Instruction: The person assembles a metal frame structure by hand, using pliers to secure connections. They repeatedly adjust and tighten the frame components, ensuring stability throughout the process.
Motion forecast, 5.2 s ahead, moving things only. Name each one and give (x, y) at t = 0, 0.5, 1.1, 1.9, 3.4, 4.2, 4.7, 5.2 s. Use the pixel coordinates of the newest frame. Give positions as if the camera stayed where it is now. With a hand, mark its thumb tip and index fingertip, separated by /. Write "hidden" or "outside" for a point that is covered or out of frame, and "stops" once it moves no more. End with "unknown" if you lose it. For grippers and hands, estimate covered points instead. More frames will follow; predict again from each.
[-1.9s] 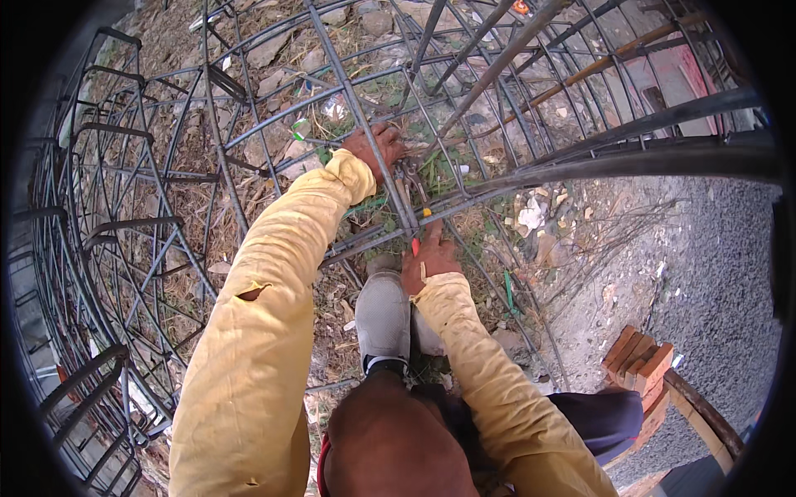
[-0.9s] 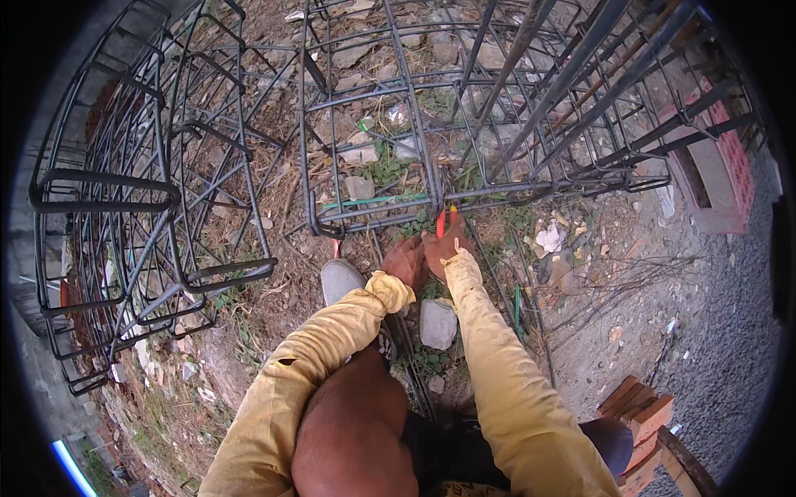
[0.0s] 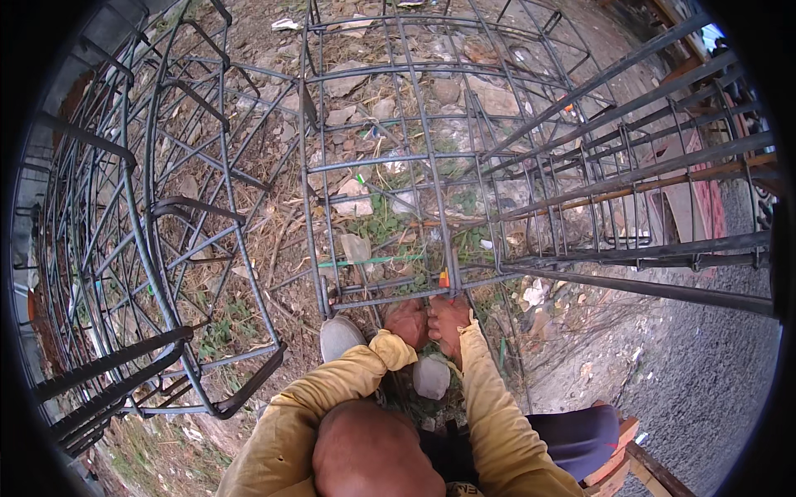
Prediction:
orange-handled pliers: (444, 276) (444, 281) (453, 286) (456, 350) (404, 297) (424, 262) (411, 262) (407, 266)
left hand: (431, 325)/(433, 312) (421, 305)/(423, 300) (447, 261)/(448, 263) (445, 252)/(442, 231) (384, 227)/(389, 221) (387, 220)/(379, 193) (379, 220)/(377, 199) (384, 231)/(382, 212)
right hand: (431, 298)/(434, 302) (438, 302)/(427, 309) (446, 308)/(449, 298) (461, 393)/(459, 374) (375, 324)/(391, 299) (380, 279)/(399, 259) (381, 279)/(397, 264) (391, 262)/(387, 266)

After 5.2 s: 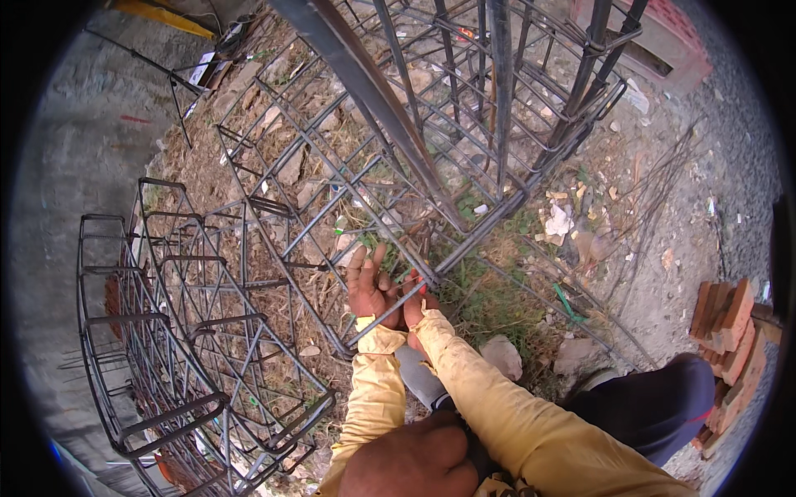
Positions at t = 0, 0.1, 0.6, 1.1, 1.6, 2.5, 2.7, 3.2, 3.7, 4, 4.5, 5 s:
orange-handled pliers: (419, 276) (418, 274) (425, 268) (406, 268) (430, 266) (419, 267) (418, 266) (421, 267) (426, 274) (435, 274) (428, 289) (425, 307)
left hand: (367, 263)/(362, 248) (368, 261)/(364, 249) (383, 321)/(378, 308) (369, 312)/(364, 291) (369, 233)/(372, 245) (390, 260)/(393, 257) (399, 258)/(400, 252) (406, 246)/(407, 241) (419, 241)/(419, 236) (412, 245)/(415, 240) (399, 248)/(408, 243) (376, 256)/(372, 255)
right hand: (402, 281)/(403, 286) (400, 281)/(400, 288) (406, 273)/(397, 285) (387, 278)/(389, 278) (403, 270)/(406, 284) (415, 273)/(400, 284) (397, 278)/(398, 275) (419, 276)/(399, 273) (423, 280)/(408, 285) (421, 287)/(420, 288) (421, 303)/(418, 304) (458, 327)/(461, 337)

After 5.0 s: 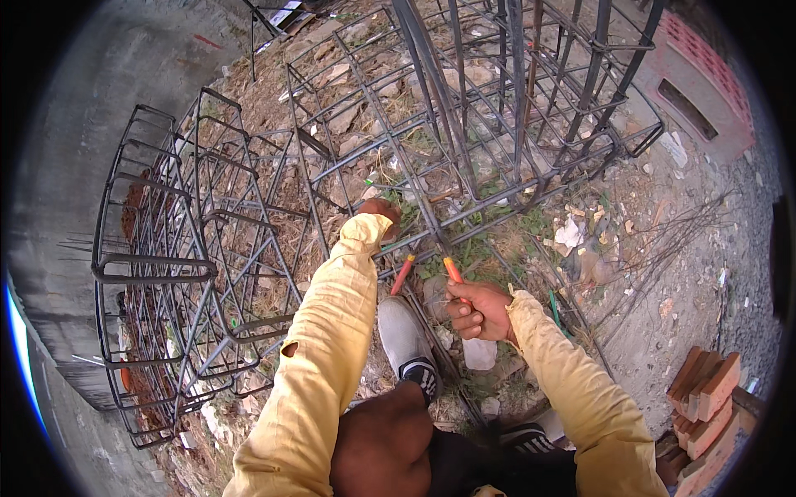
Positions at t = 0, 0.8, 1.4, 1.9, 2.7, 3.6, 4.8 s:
orange-handled pliers: (430, 255) (442, 307) stops
left hand: (402, 217)/(399, 215) (371, 190)/(374, 186) (397, 177)/(399, 180) (399, 180)/(407, 178) (446, 176)/(452, 176) (430, 182)/(427, 177) (428, 202)/(428, 209)
right hand: (454, 290)/(454, 301) (445, 192)/(445, 186) (431, 154)/(435, 170) (444, 169)/(448, 175) (460, 173)/(461, 162) (457, 186)/(460, 187) (456, 189)/(454, 182)

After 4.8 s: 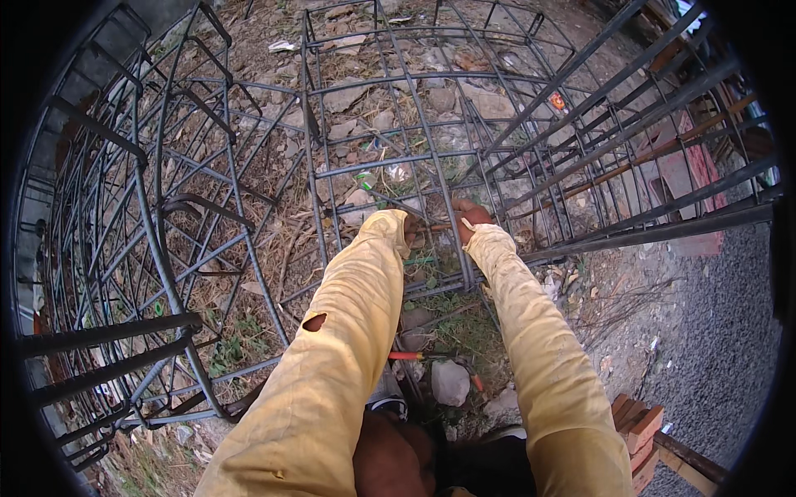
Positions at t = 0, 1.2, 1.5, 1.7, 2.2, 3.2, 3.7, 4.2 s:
orange-handled pliers: (442, 359) (442, 359) (442, 359) (442, 359) (442, 359) (435, 357) (427, 382) (430, 400)
left hand: (409, 216)/(406, 224) (412, 221)/(409, 217) (426, 217)/(426, 217) (404, 218)/(405, 216) (429, 216)/(433, 207) (408, 206)/(404, 204) (411, 206)/(407, 202) (414, 202)/(415, 196)
right hand: (453, 217)/(449, 206) (456, 224)/(460, 207) (466, 239)/(469, 239) (430, 243)/(437, 253) (447, 229)/(443, 233) (456, 383)/(465, 365) (434, 396)/(430, 366) (427, 388)/(419, 373)

